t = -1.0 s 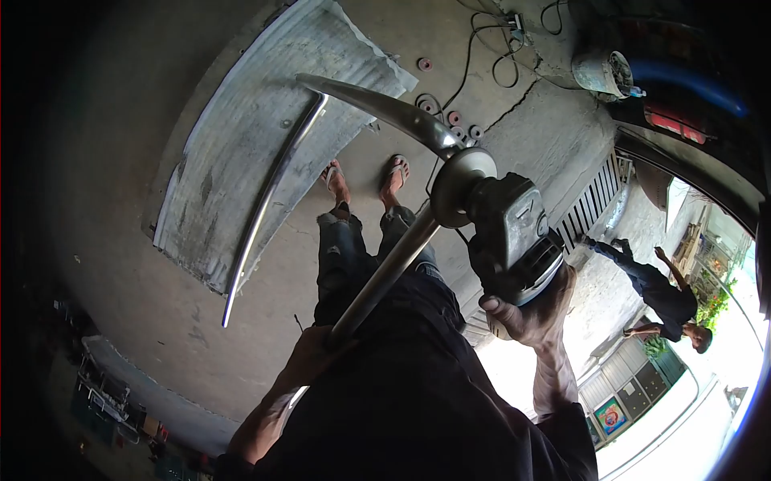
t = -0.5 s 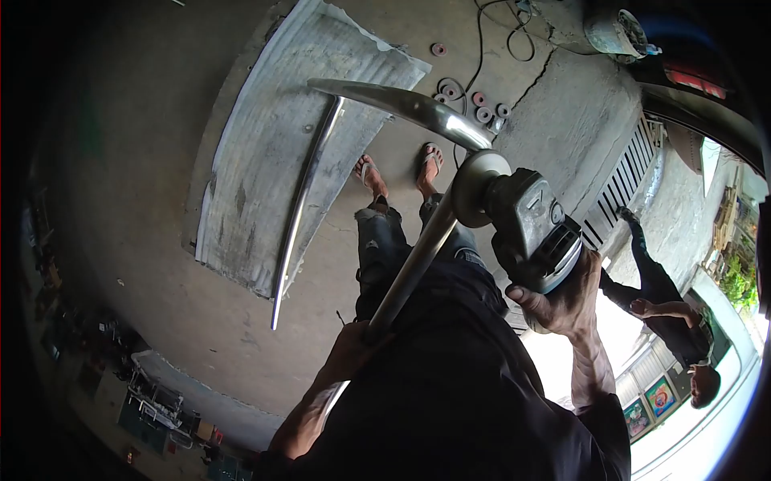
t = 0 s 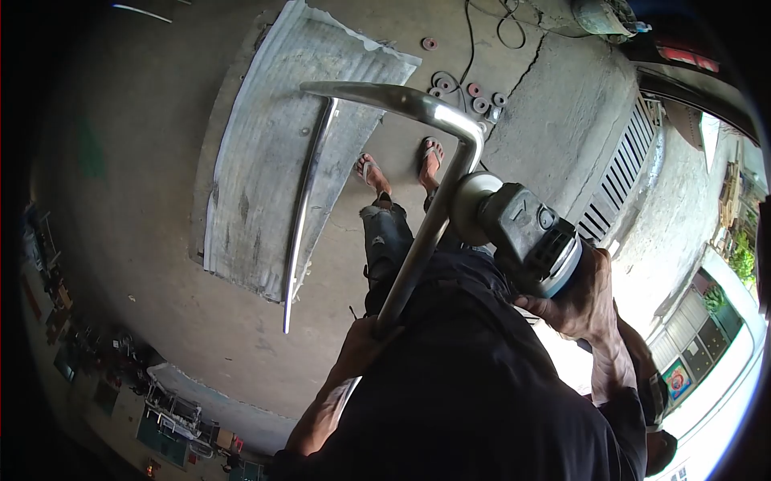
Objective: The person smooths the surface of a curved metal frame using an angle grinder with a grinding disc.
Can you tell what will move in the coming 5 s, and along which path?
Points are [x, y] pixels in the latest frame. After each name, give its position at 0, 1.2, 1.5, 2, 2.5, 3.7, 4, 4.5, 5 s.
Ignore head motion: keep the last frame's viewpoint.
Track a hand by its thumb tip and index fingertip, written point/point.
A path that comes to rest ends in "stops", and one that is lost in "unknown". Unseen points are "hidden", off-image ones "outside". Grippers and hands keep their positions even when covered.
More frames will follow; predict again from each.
U-shaped steel tube frame: [404, 101] [392, 103] [394, 101] [383, 101] [389, 103] [208, 92] [209, 89] [201, 91] [144, 93]
blue and grey angle grinder: [529, 238] [522, 227] [543, 231] [523, 176] [524, 210] [528, 282] [518, 293] [515, 284] [529, 223]
left hand: [403, 330]/[392, 331] [321, 354]/[321, 357] [292, 361]/[292, 363] [316, 355]/[315, 356] [344, 343]/[341, 344] [147, 256]/[147, 266] [140, 234]/[139, 239] [140, 240]/[140, 249] [131, 329]/[134, 342]
right hand: [517, 304]/[547, 243] [508, 294]/[534, 229] [529, 302]/[554, 245] [510, 261]/[534, 195] [509, 279]/[535, 218] [567, 280]/[521, 260] [558, 290]/[512, 270] [555, 274]/[506, 255] [568, 199]/[517, 195]

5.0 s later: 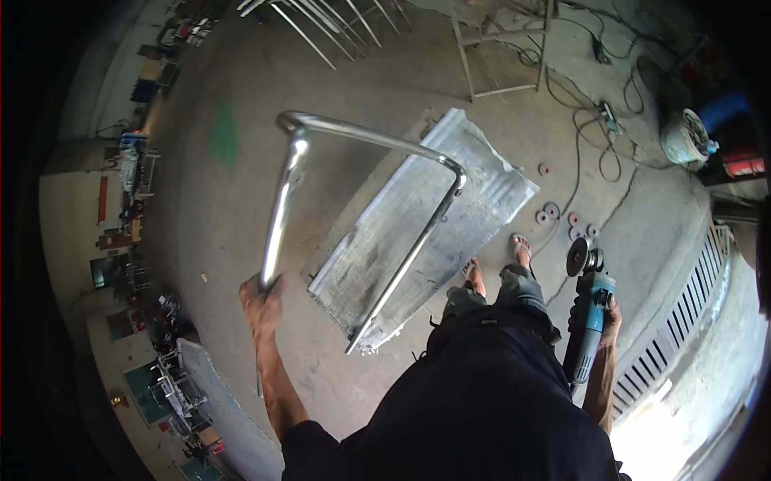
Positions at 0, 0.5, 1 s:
U-shaped steel tube frame: [376, 138] [68, 182] [125, 216]
blue and grey angle grinder: [588, 313] [626, 234] [635, 221]
left hand: [278, 277]/[272, 288] [211, 382]/[221, 394] [250, 364]/[261, 373]
right hand: [615, 296]/[584, 294] [643, 208]/[614, 212] [644, 209]/[620, 211]

